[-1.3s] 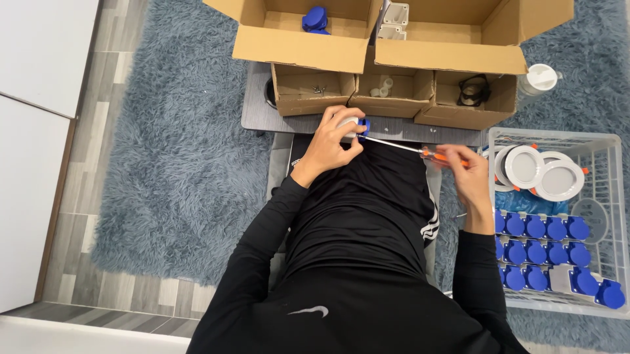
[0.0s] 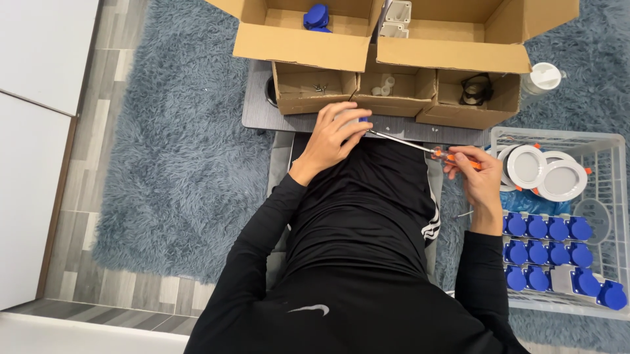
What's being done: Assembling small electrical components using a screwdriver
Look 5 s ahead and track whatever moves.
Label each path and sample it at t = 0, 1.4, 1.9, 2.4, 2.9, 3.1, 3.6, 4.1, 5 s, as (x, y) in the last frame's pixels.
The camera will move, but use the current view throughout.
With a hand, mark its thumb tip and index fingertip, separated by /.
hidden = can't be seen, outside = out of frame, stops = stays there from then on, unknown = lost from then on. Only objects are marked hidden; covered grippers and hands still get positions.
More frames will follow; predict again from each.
left hand: (366, 130)/(371, 125) (358, 141)/(363, 112) (358, 146)/(362, 133) (363, 143)/(361, 136) (363, 143)/(363, 134) (363, 143)/(364, 135) (361, 142)/(365, 135) stops
right hand: (457, 153)/(453, 148) (468, 148)/(463, 139) (465, 149)/(459, 144) (461, 151)/(455, 146) (452, 156)/(446, 150) (444, 162)/(443, 151) (446, 152)/(444, 143) (449, 147)/(443, 145) (443, 150)/(439, 146)

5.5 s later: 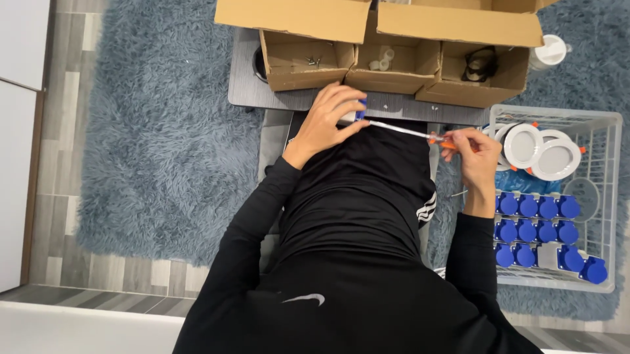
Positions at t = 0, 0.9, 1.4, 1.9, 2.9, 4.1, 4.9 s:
orange-handled screwdriver: (421, 136) (411, 154) (382, 169) (375, 169) (374, 167) (381, 161) (375, 170)
blue socket with flip lid: (360, 108) (366, 111) (366, 111) (366, 111) (357, 106) (352, 119) (329, 119)
white socket housing: (348, 113) (356, 102) stops
left hand: (368, 122)/(366, 109) (347, 150)/(358, 147) (348, 148)/(351, 145) (338, 86)/(339, 78) (347, 123)/(369, 100) (364, 140)/(346, 112) (314, 110)/(335, 97)
right hand: (458, 132)/(451, 134) (446, 143)/(441, 147) (401, 164)/(398, 160) (392, 167)/(391, 164) (390, 169)/(389, 156) (503, 101)/(498, 97) (383, 179)/(381, 166)

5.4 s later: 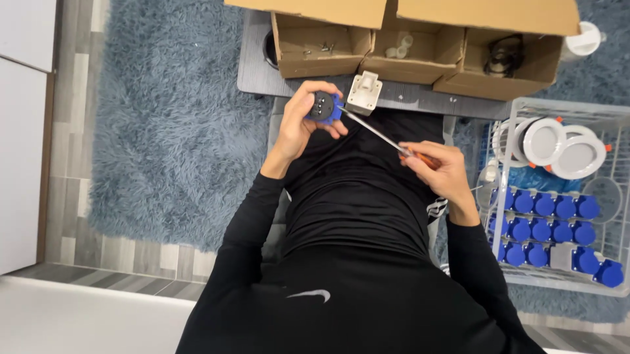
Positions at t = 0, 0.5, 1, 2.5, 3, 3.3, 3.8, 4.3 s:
orange-handled screwdriver: (392, 143) (391, 143) (384, 153) (369, 154) (368, 157) (367, 162) (365, 159) (364, 153)
blue socket with flip lid: (324, 107) (326, 112) (324, 116) (313, 115) (313, 113) (315, 118) (313, 118) (312, 112)
left hand: (309, 98)/(333, 88) (334, 104)/(337, 98) (337, 103)/(338, 107) (328, 99)/(327, 109) (329, 97)/(326, 105) (333, 102)/(328, 112) (327, 97)/(327, 111) (325, 91)/(323, 107)
right hand: (404, 161)/(401, 145) (399, 156)/(400, 142) (399, 163)/(390, 160) (376, 169)/(376, 156) (376, 170)/(374, 158) (378, 172)/(366, 170) (375, 172)/(368, 163) (370, 167)/(369, 155)

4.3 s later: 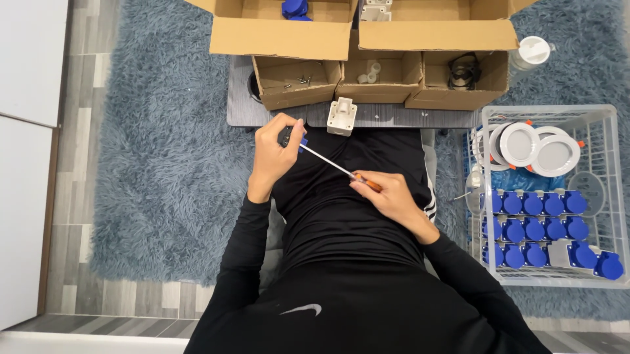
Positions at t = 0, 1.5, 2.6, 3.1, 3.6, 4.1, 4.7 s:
blue socket with flip lid: (291, 139) (291, 138) (283, 144) (331, 168) (338, 182) stops
left hand: (301, 119)/(302, 134) (303, 122)/(300, 133) (281, 120)/(288, 130) (351, 166)/(349, 168) (358, 187)/(356, 185) (360, 194)/(358, 193) (359, 191)/(357, 191)
right hand: (354, 184)/(352, 173) (354, 185)/(353, 171) (356, 177)/(355, 166) (346, 176)/(343, 155) (349, 181)/(352, 173) (349, 185)/(354, 175) (351, 183)/(370, 181)

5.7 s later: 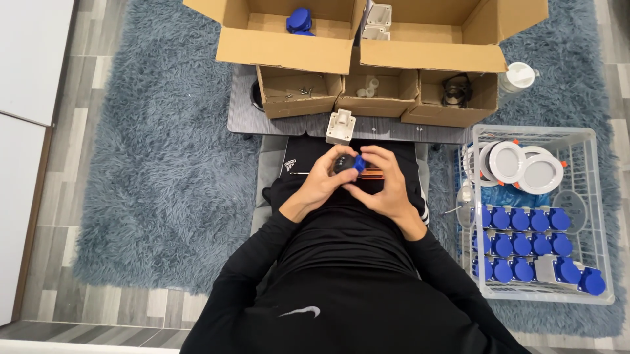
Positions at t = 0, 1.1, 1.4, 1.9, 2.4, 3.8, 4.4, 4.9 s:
blue socket with flip lid: (349, 165) (346, 179) (347, 176) (347, 167) (343, 164) hidden hidden hidden
left hand: (356, 171)/(355, 153) (341, 154)/(354, 175) (344, 162)/(359, 159) (356, 181)/(357, 150) (346, 174)/(352, 148) unknown
right hand: (345, 182)/(363, 153) (362, 192)/(354, 166) (338, 188)/(353, 157) (357, 174)/(358, 152) (351, 175)/(349, 159) (361, 165)/(363, 154) (375, 148)/(382, 132) (378, 140)/(377, 140)

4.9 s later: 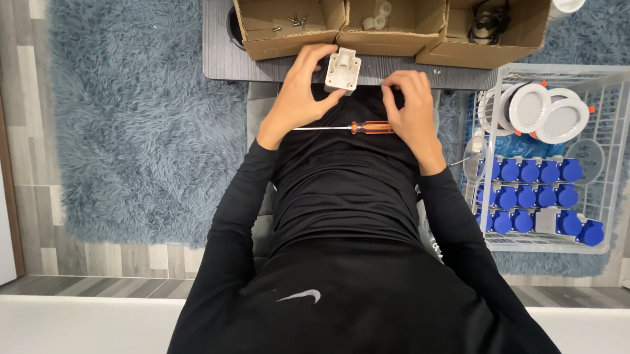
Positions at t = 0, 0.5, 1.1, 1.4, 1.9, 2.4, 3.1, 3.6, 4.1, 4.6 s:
left hand: (342, 93)/(338, 49) (359, 95)/(348, 56) (352, 94)/(347, 57) (353, 94)/(347, 57) (354, 94)/(346, 54) (359, 94)/(344, 52) (362, 96)/(351, 53) (358, 93)/(350, 67) stops
right hand: (386, 85)/(386, 85) (352, 70)/(349, 72) (347, 69)/(343, 70) (346, 68)/(342, 70) (347, 67)/(341, 68) (348, 68)/(341, 68) (365, 71)/(362, 66) (353, 70)/(347, 69) stops

